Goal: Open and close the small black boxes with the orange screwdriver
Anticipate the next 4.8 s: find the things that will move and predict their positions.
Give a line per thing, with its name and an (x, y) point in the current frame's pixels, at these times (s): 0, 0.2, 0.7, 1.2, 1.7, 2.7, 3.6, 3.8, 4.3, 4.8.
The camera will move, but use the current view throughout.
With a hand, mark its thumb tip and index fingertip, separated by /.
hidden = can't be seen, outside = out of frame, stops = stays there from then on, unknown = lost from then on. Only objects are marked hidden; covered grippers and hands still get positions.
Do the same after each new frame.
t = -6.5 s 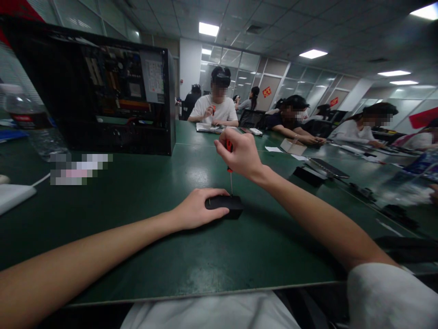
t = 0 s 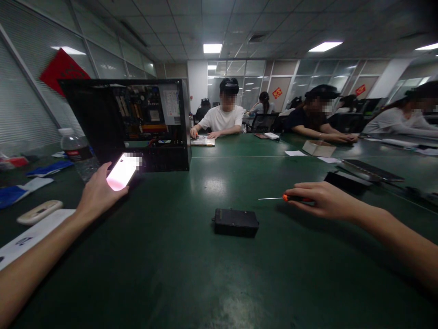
orange and black screwdriver: (287, 198) (287, 199) (287, 198) (288, 199) (284, 201) (282, 201) (258, 201) (268, 209) (262, 206) (273, 209)
small black box: (236, 224) (236, 224) (236, 224) (236, 224) (236, 224) (242, 224) (247, 230) (249, 231) stops
flat black box lid: (236, 218) (236, 218) (236, 218) (236, 218) (236, 218) (243, 218) (247, 226) stops
smartphone with pink screen: (123, 172) (124, 172) (123, 179) (122, 188) (121, 193) stops
left hand: (128, 185)/(110, 163) (128, 186)/(110, 163) (126, 188)/(108, 171) (125, 192)/(109, 182) (169, 183)/(168, 172) (254, 232)/(255, 216) (255, 243)/(257, 224) (258, 243)/(259, 224) (262, 245)/(259, 224) (259, 242)/(255, 218)
right hand: (292, 202)/(282, 199) (292, 202)/(282, 199) (292, 203)/(282, 199) (294, 204)/(283, 199) (290, 204)/(279, 199) (286, 203)/(274, 198) (258, 202)/(251, 199) (267, 209)/(261, 206) (261, 206)/(257, 205) (272, 211)/(268, 208)

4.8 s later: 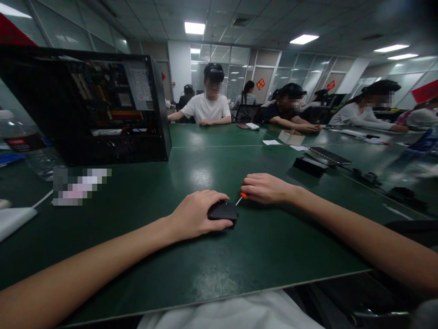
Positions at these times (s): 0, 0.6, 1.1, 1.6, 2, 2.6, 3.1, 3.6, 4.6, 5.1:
orange and black screwdriver: (244, 195) (245, 204) (256, 202) (246, 202) (264, 174) (255, 184) (245, 190) (236, 234) stops
small black box: (223, 215) (217, 211) (218, 211) (218, 212) (218, 211) (218, 210) (218, 211) (215, 212) (348, 189) (327, 173)
flat black box lid: (222, 210) (216, 206) (217, 205) (217, 205) (217, 204) (217, 202) (220, 190) (195, 185) (218, 197) (227, 210)
left hand: (228, 225)/(227, 203) (218, 219)/(218, 202) (219, 220)/(219, 202) (220, 219)/(219, 200) (218, 213)/(218, 201) (219, 212)/(218, 198) (219, 199)/(219, 189) (196, 185)/(195, 182) (216, 203)/(215, 200) (221, 212)/(219, 211)
right hand: (243, 197)/(241, 194) (247, 208)/(242, 204) (256, 207)/(252, 204) (247, 209)/(242, 205) (265, 182)/(262, 176) (258, 187)/(253, 184) (248, 195)/(242, 191) (226, 219)/(217, 193) (349, 188)/(359, 181) (308, 165)/(318, 168)

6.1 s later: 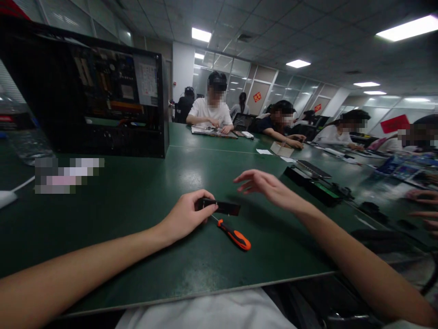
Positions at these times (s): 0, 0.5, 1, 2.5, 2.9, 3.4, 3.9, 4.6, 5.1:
orange and black screwdriver: (230, 233) (230, 233) (224, 240) stops
flat black box lid: (220, 207) (259, 196) (330, 182) (325, 186) (327, 185) (325, 185) stops
left hand: (219, 207)/(216, 207) (226, 231)/(225, 209) (223, 242)/(231, 239) stops
right hand: (256, 173)/(244, 177) (261, 196)/(248, 191) (324, 181)/(324, 181) (324, 189)/(321, 188) (322, 187)/(321, 185) (339, 198)/(336, 195) (338, 195)/(337, 194) (327, 185)/(320, 183) (316, 185)/(316, 184)

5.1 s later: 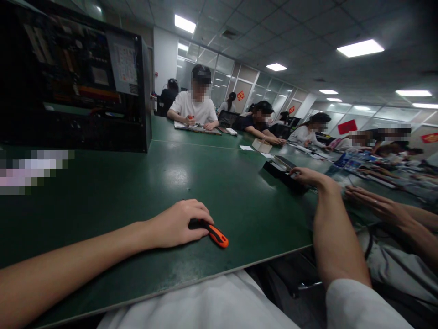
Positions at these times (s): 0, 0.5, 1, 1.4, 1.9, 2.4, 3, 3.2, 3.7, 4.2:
orange and black screwdriver: (211, 230) (211, 231) (207, 205) (178, 167) (199, 193) (226, 171) (204, 168) (199, 167) (206, 168) (201, 174)
small black box: (274, 169) (274, 169) (269, 167) (202, 192) (195, 210) (194, 209) (194, 209) (195, 209) (189, 211) (190, 208)
flat black box lid: (276, 164) (276, 164) (270, 163) (202, 187) (195, 203) (195, 202) (194, 202) (195, 202) (189, 205) (190, 203)
left hand: (209, 232)/(217, 228) (208, 233)/(216, 227) (203, 209)/(207, 205) (183, 178)/(185, 165) (202, 208)/(209, 191) (202, 213)/(204, 200) (201, 213)/(201, 198) (203, 213)/(200, 196) (189, 217)/(191, 201) (190, 218)/(191, 203)

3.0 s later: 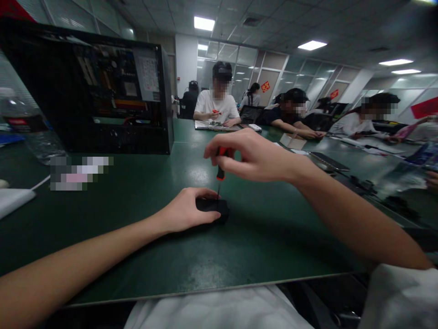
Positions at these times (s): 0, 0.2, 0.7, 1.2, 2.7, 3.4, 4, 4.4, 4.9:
orange and black screwdriver: (221, 170) (216, 169) (223, 171) (217, 178) (216, 177) (224, 181) (262, 196) (251, 198) (236, 197)
left hand: (220, 216)/(220, 200) (222, 216)/(219, 198) (207, 219)/(210, 203) (209, 220)/(210, 205) (208, 222)/(210, 205) (205, 220)/(212, 203) (222, 223)/(221, 207) (221, 225)/(222, 208) (222, 221)/(222, 206)
right hand: (215, 162)/(207, 162) (207, 165)/(196, 165) (216, 174)/(220, 169) (208, 186)/(214, 183) (212, 181)/(214, 179) (224, 190)/(222, 190) (259, 203)/(265, 195) (247, 206)/(249, 200) (230, 202)/(234, 193)

